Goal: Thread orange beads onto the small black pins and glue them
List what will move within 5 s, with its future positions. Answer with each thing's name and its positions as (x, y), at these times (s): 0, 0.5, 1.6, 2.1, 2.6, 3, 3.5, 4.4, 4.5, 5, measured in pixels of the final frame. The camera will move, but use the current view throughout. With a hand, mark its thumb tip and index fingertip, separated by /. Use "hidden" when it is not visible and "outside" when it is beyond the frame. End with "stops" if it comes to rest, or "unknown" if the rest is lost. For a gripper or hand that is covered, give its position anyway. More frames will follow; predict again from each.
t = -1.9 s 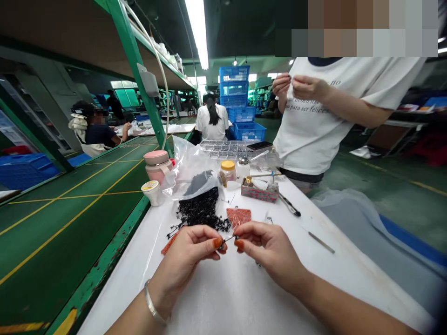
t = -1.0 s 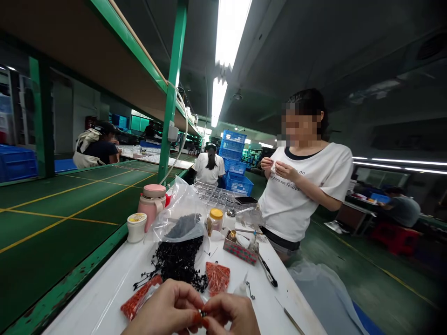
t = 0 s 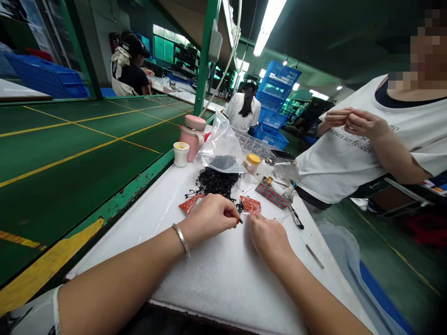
left hand: (235, 222)/(240, 224) (235, 220)/(241, 222) (236, 222)/(243, 228) (243, 218)/(246, 222) (247, 220)/(249, 221) (245, 221)/(248, 223) (245, 220)/(243, 223) (243, 217)/(242, 220) (243, 217)/(243, 221) (241, 223)/(245, 227)
right hand: (256, 223)/(250, 221) (257, 219)/(249, 211) (258, 214)/(251, 217) (255, 215)/(252, 217) (257, 213)/(254, 215) (256, 212)/(254, 214) (256, 209)/(254, 211) (259, 210)/(254, 212) (257, 210)/(254, 213) (254, 217)/(254, 222)

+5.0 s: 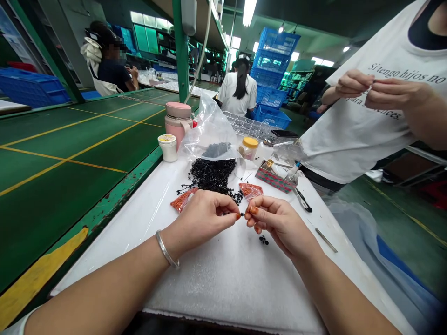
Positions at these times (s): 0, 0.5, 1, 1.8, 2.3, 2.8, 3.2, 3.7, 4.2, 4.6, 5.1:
small black pin: (242, 215) (241, 215) (239, 212) (239, 207) (239, 205) (237, 207) (242, 209) (243, 203) (245, 201) stops
left hand: (236, 216)/(241, 219) (236, 215)/(240, 219) (236, 212)/(240, 214) (241, 203)/(238, 204) (241, 201)/(237, 203) (242, 201)/(238, 203) (244, 205)/(243, 208) (245, 206)/(246, 199) (241, 200)/(243, 196) stops
right hand: (250, 208)/(250, 213) (245, 215)/(243, 215) (245, 215)/(239, 215) (247, 212)/(241, 211) (242, 225)/(238, 231) (244, 215)/(241, 215) (248, 214)/(245, 209) (250, 208)/(248, 205) (254, 209)/(253, 205) stops

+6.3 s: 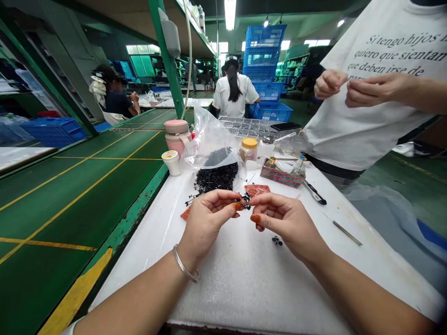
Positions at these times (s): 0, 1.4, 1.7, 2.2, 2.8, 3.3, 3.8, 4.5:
left hand: (243, 203)/(241, 198) (243, 206)/(247, 199) (247, 209)/(249, 202) (249, 214)/(251, 204) (247, 210)/(246, 201) (246, 209)/(246, 200) (246, 209)/(244, 201) (245, 209)/(242, 202)
right hand: (252, 216)/(249, 205) (258, 209)/(258, 204) (260, 208)/(261, 204) (257, 208)/(266, 208) (253, 211)/(261, 209) (254, 212)/(257, 201) (255, 210)/(256, 203) (255, 212)/(257, 204)

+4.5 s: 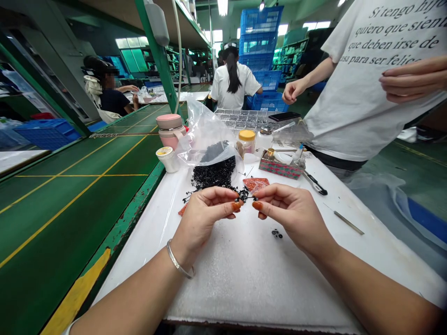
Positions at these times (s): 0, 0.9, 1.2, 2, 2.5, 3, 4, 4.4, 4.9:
small black pin: (245, 198) (244, 198) (243, 198) (242, 203) (246, 202) (232, 195) (198, 175) (212, 185) (233, 199)
left hand: (242, 203)/(239, 196) (239, 197)/(240, 195) (237, 195)/(238, 196) (244, 202)/(242, 200) (243, 203)/(239, 199) (235, 196)/(231, 192) (201, 179)/(196, 173) (214, 187)/(210, 180) (224, 195)/(220, 188)
right hand: (252, 206)/(254, 198) (251, 206)/(253, 199) (251, 206)/(252, 200) (254, 206)/(258, 210) (256, 204)/(257, 208) (250, 209)/(247, 207) (208, 228)/(205, 234) (230, 208)/(227, 202) (238, 212)/(234, 204)

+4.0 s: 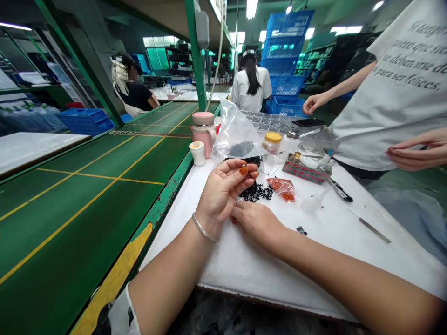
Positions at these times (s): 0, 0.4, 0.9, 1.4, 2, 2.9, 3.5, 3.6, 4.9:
small black pin: (246, 166) (257, 176) (274, 190) (276, 194) (279, 200) (277, 195) stops
left hand: (249, 169)/(244, 165) (260, 177)/(255, 172) (268, 186)/(263, 179) (272, 186)/(267, 181) (279, 199)/(287, 199) (282, 195)/(278, 198) (278, 194)/(278, 197) stops
right hand: (237, 217)/(233, 222) (269, 198)/(265, 193) (279, 202)/(272, 195) (283, 202)/(277, 198) (282, 204)/(277, 200) (288, 195)/(284, 195) (288, 198)/(282, 190) (287, 198)/(280, 189) (290, 197)/(286, 193)

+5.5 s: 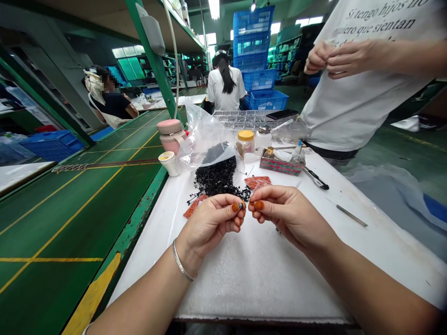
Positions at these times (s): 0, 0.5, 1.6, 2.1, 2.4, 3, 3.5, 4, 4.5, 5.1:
white glue bottle: (292, 196) (292, 196) (290, 197) (314, 198) (311, 200) (306, 202) stops
small orange bead: (250, 206) hidden (250, 246) stops
right hand: (253, 204)/(251, 201) (254, 233)/(249, 239) (286, 201)/(286, 203) (313, 200)/(317, 187) unknown

